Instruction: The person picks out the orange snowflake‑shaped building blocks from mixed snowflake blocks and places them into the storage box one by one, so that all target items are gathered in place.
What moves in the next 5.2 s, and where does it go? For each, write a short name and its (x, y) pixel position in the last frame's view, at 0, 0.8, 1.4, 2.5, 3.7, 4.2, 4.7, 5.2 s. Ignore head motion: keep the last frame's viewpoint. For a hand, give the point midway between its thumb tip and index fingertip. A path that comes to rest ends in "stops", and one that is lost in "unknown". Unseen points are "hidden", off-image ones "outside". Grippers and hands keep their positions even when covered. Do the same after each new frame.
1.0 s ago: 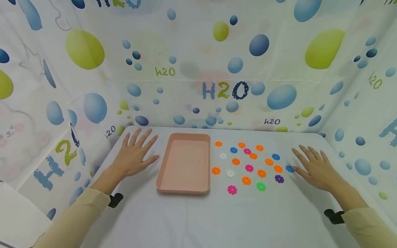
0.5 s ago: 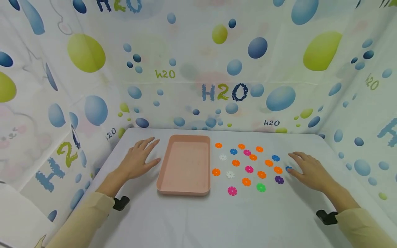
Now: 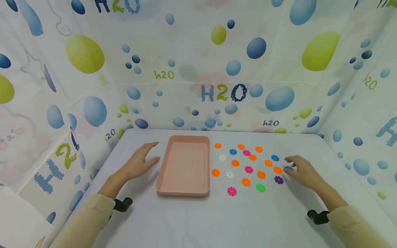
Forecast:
orange snowflake block: (278, 170) (278, 170) (277, 170) (276, 170) (270, 166) (256, 161) (240, 161) (225, 169)
left hand: (154, 150) (157, 153) (159, 155) (160, 159) stops
right hand: (278, 165) (275, 171) (274, 171) (274, 171) (267, 166) (254, 161) (239, 161) (223, 170)

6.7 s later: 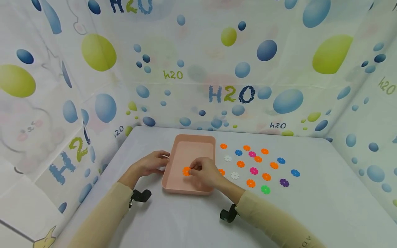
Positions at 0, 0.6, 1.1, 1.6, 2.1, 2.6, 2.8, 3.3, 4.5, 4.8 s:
orange snowflake block: (187, 172) (179, 175) stops
right hand: (184, 171) (177, 174) (179, 172) (190, 170) (215, 167) (243, 167) (255, 165) (270, 165) (270, 164) (263, 161)

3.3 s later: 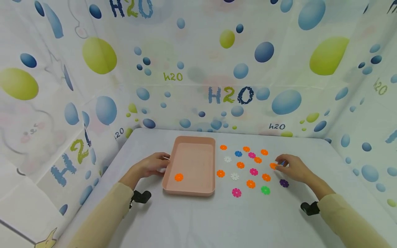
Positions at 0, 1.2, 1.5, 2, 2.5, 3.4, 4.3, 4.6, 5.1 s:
orange snowflake block: (274, 166) (274, 165) (267, 162) (252, 160) (235, 163) (201, 167) (188, 178) stops
right hand: (270, 165) (270, 164) (263, 161) (249, 159) (231, 162) (198, 166) (184, 176) (185, 176) (192, 171)

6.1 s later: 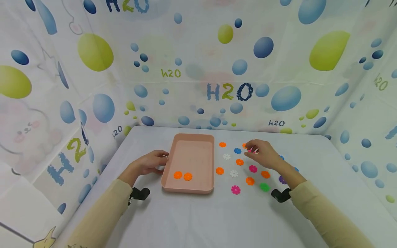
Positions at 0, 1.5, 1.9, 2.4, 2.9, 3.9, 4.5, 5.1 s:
orange snowflake block: hidden (263, 149) (263, 149) (256, 147) (238, 152) (202, 168) (197, 174) (197, 176)
right hand: (240, 151) (260, 149) (260, 148) (253, 147) (236, 151) (198, 167) (194, 172) (192, 175)

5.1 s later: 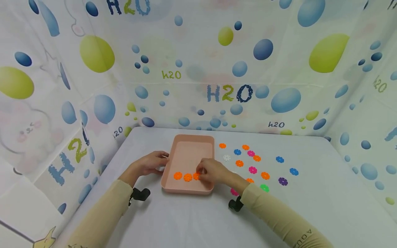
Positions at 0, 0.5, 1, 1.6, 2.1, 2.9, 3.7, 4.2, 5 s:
orange snowflake block: (265, 176) (265, 176) (265, 176) (265, 176) (265, 175) (263, 173) (231, 165) (214, 165) (194, 167)
right hand: (192, 176) (197, 172) (226, 166) (258, 167) (261, 174) (260, 171) (228, 164) (211, 164) (190, 166)

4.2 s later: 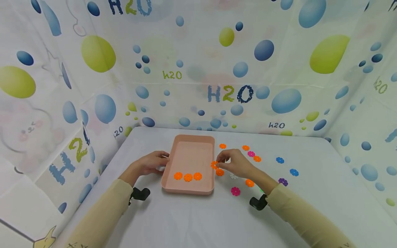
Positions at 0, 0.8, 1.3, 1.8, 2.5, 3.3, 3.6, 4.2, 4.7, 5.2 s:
orange snowflake block: (215, 165) (194, 167) stops
orange snowflake block: (257, 158) (257, 158) (257, 158) (257, 158) (257, 158) (257, 158) (256, 159) (257, 158) (258, 160) (241, 158)
right hand: (212, 164) (191, 166) (191, 166) (191, 166) (209, 161) (250, 154) (252, 157) (253, 158) (253, 158) (238, 157)

